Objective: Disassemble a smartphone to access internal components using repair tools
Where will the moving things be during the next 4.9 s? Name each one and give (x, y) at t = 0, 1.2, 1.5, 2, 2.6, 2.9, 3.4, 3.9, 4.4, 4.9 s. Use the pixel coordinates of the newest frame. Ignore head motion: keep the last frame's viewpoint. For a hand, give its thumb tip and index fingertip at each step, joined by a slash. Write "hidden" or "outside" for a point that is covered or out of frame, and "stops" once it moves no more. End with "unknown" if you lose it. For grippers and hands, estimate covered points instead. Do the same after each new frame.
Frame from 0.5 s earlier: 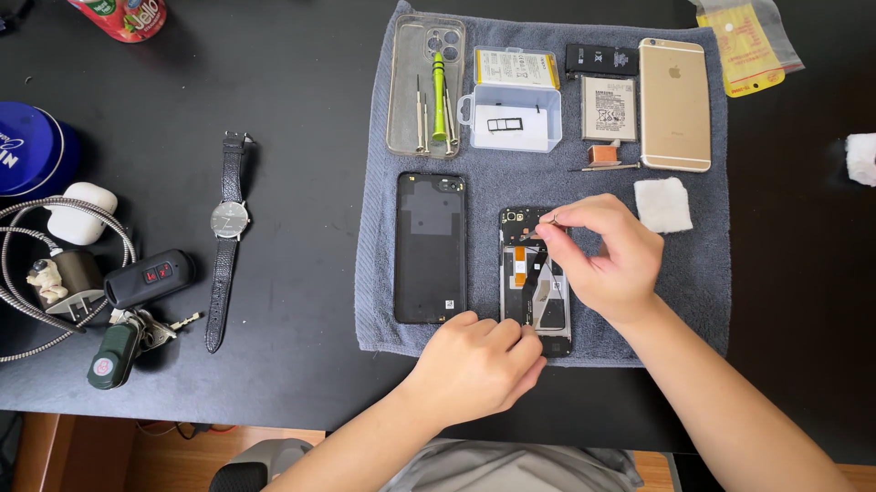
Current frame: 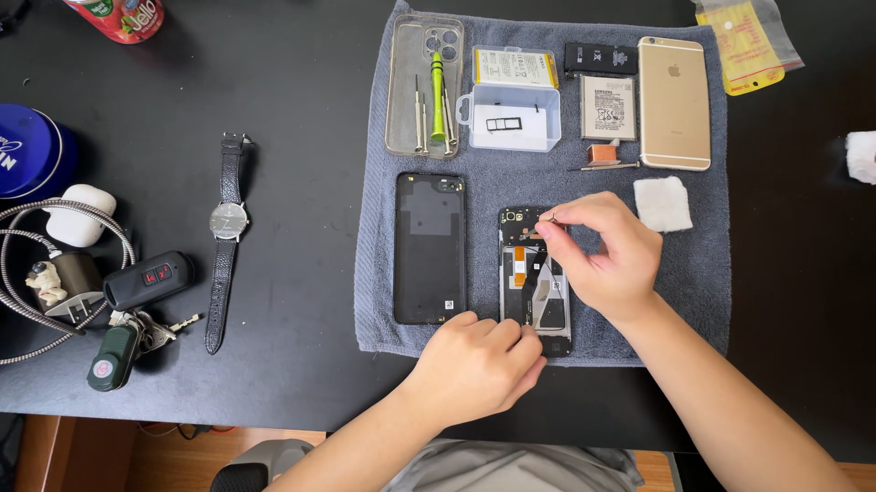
small silver precision screwdriver: (543, 225) (540, 222) (531, 228) (534, 219) (535, 216) (529, 216) (527, 225) stops
left hand: (540, 352)/(518, 348) outside/(600, 468) (548, 348)/(544, 332) (511, 233)/(495, 225) (497, 223)/(482, 223) (493, 228)/(491, 217) (484, 226)/(489, 222) (488, 226)/(490, 230) (488, 228)/(491, 229) (512, 235)/(519, 236)
right hand: (545, 222)/(559, 218) (542, 218)/(550, 213) (538, 218)/(545, 213) (537, 209)/(543, 200) (541, 204)/(549, 198) (531, 203)/(538, 196) (534, 216)/(539, 212) (531, 212)/(529, 208) (535, 211)/(534, 203) (534, 211)/(536, 206)

